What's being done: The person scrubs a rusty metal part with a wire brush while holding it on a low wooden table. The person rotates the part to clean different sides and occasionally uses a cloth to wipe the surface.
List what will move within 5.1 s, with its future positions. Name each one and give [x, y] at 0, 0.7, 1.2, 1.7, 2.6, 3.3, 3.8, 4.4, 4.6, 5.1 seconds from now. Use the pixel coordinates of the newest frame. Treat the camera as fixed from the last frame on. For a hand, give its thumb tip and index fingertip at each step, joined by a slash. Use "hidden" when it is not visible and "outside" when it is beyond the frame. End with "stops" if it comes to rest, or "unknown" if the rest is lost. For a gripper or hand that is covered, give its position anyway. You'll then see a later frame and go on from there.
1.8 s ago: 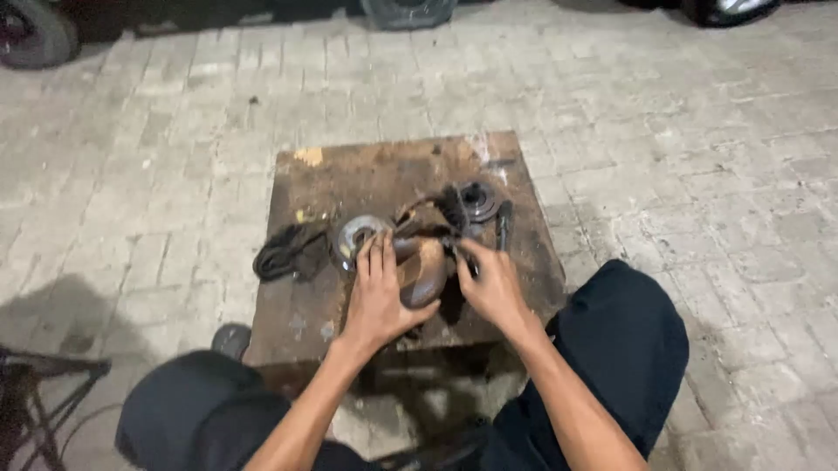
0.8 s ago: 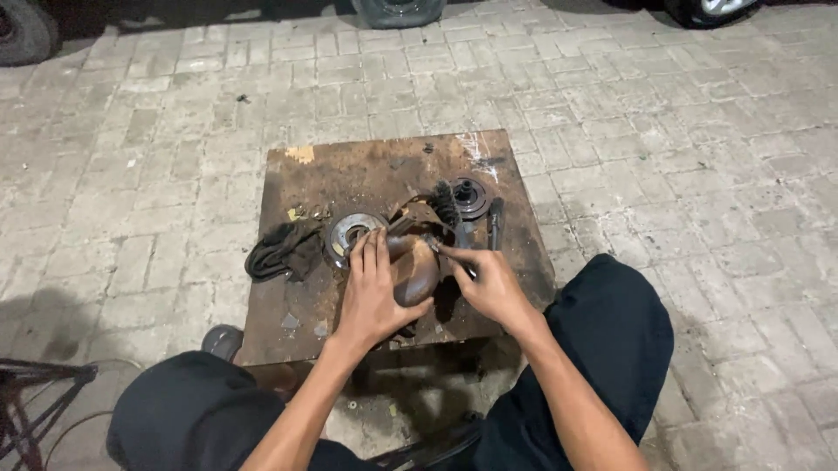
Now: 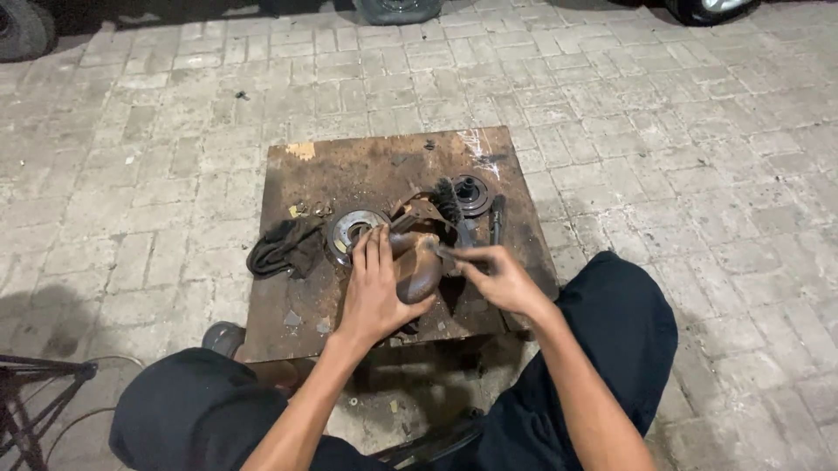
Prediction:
thin silver-handled brush tool: [465, 259] [462, 257] [467, 259] [466, 256] [464, 253] [475, 252] [505, 260] [478, 270] [482, 267] [470, 272]
right hand: [462, 268]/[447, 256] [461, 267]/[446, 251] [472, 271]/[459, 258] [465, 263]/[453, 248] [460, 262]/[452, 248] [483, 256]/[479, 232] [496, 256]/[490, 256] [466, 267]/[463, 257] [466, 262]/[465, 255] [456, 260]/[451, 258]

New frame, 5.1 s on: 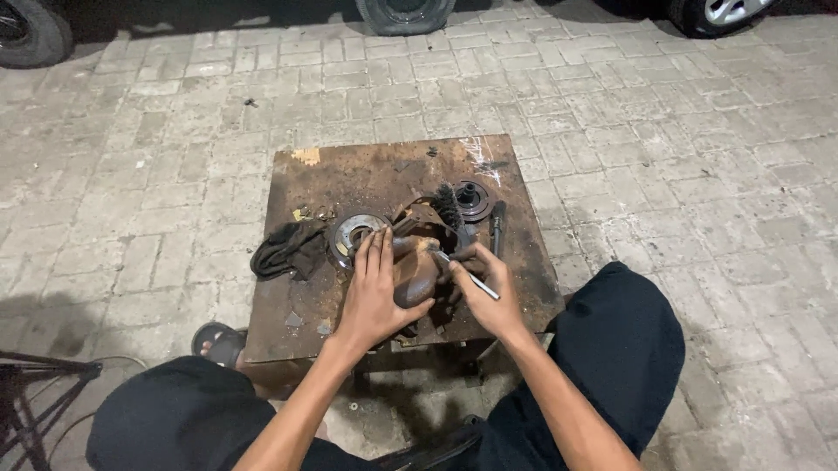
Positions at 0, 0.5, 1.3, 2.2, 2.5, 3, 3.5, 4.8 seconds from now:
thin silver-handled brush tool: [469, 276] [456, 269] [453, 270] [453, 258] [455, 254] [455, 262] [460, 261] [454, 268]
right hand: [454, 264]/[450, 262] [447, 256]/[448, 257] [441, 256]/[445, 258] [440, 241]/[443, 244] [446, 239]/[450, 240] [444, 241]/[440, 246] [449, 240]/[444, 241] [444, 248]/[439, 246]

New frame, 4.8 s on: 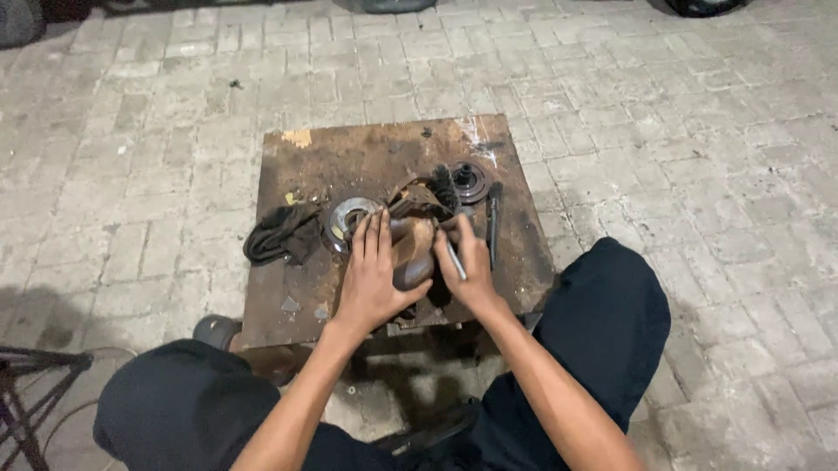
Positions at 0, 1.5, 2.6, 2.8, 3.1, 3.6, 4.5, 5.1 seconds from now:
right hand: [441, 233]/[437, 232] [439, 228]/[436, 225] [433, 232]/[432, 229] [428, 239]/[432, 227] [428, 245]/[430, 231] [431, 241]/[429, 233] [441, 244]/[436, 241] [460, 250]/[451, 246]

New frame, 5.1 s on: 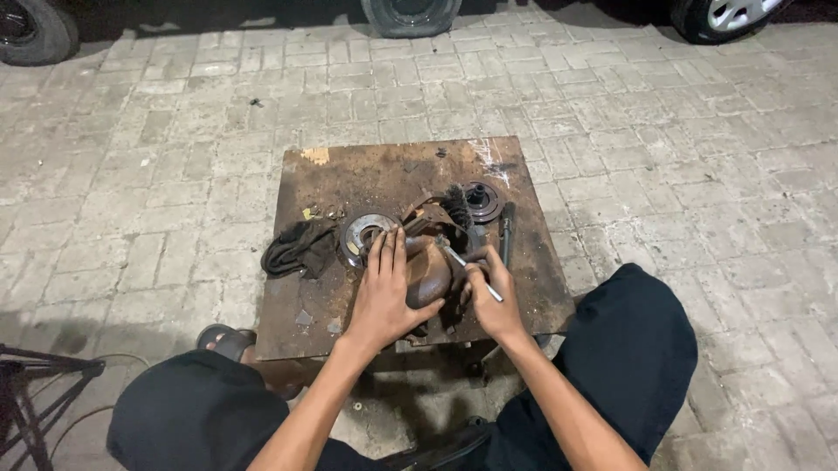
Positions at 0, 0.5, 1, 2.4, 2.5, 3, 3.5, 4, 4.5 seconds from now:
thin silver-handled brush tool: [473, 272] [461, 270] [460, 273] [460, 269] [459, 282] [457, 279] [473, 275] [466, 272] [462, 274]
left hand: [440, 306]/[400, 231] [440, 305]/[397, 233] [438, 304]/[398, 233] [442, 301]/[401, 228] [437, 304]/[400, 232] [438, 302]/[399, 229] [439, 305]/[398, 232] [417, 273]/[405, 239] [425, 287]/[403, 240]
right hand: [474, 267]/[464, 263] [458, 260]/[453, 266] [456, 264]/[453, 268] [454, 259]/[453, 262] [453, 270]/[453, 276] [452, 270]/[450, 272] [476, 267]/[464, 275] [470, 261]/[465, 276] [455, 272]/[449, 268]

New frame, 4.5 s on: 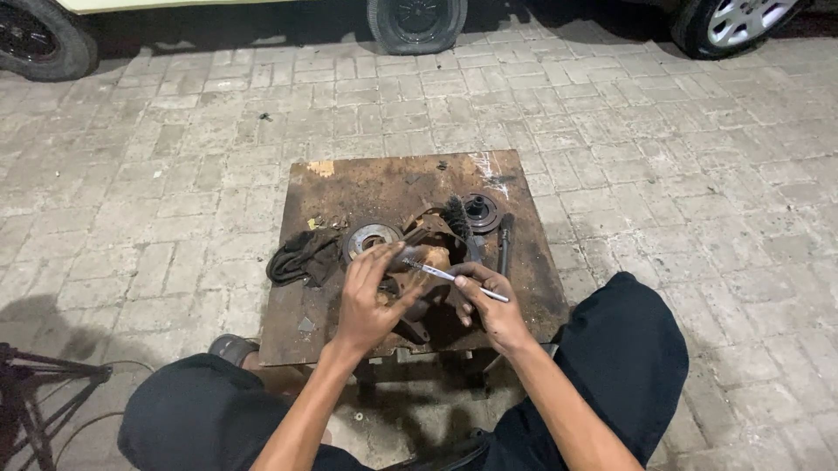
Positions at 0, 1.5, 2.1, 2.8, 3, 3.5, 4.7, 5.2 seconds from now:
thin silver-handled brush tool: [461, 280] [483, 271] [466, 279] [464, 287] [464, 272] [461, 280] [459, 278] [458, 274]
left hand: [425, 292]/[404, 246] [434, 297]/[427, 280] stops
right hand: [455, 278]/[449, 274] [487, 260]/[479, 261] [465, 262]/[456, 266] [465, 277]/[454, 281] [463, 257]/[454, 258] [457, 265]/[449, 266] stops

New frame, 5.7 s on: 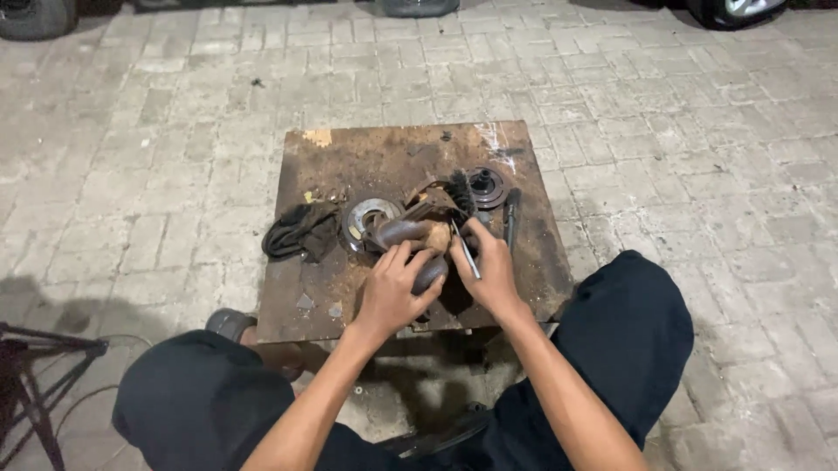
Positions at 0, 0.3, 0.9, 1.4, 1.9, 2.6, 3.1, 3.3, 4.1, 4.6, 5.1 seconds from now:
thin silver-handled brush tool: [466, 253] [465, 257] [464, 257] [464, 258] [470, 261] [482, 262] [464, 259] [466, 269] [474, 273] stops
left hand: [442, 277]/[431, 256] [444, 277]/[432, 255] [444, 275]/[432, 255] [444, 274]/[432, 253] [405, 238]/[394, 221] [432, 263]/[405, 213] [437, 269]/[405, 213] [442, 274]/[406, 213] [443, 277]/[405, 213] stops
right hand: [458, 237]/[455, 244] [453, 246]/[454, 248] [454, 245]/[453, 248] [448, 245]/[450, 246] [458, 253]/[456, 258] [472, 252]/[466, 255] [452, 248]/[452, 252] [455, 255]/[455, 262] [468, 261]/[465, 274] [466, 261]/[462, 271] [463, 261]/[461, 267]

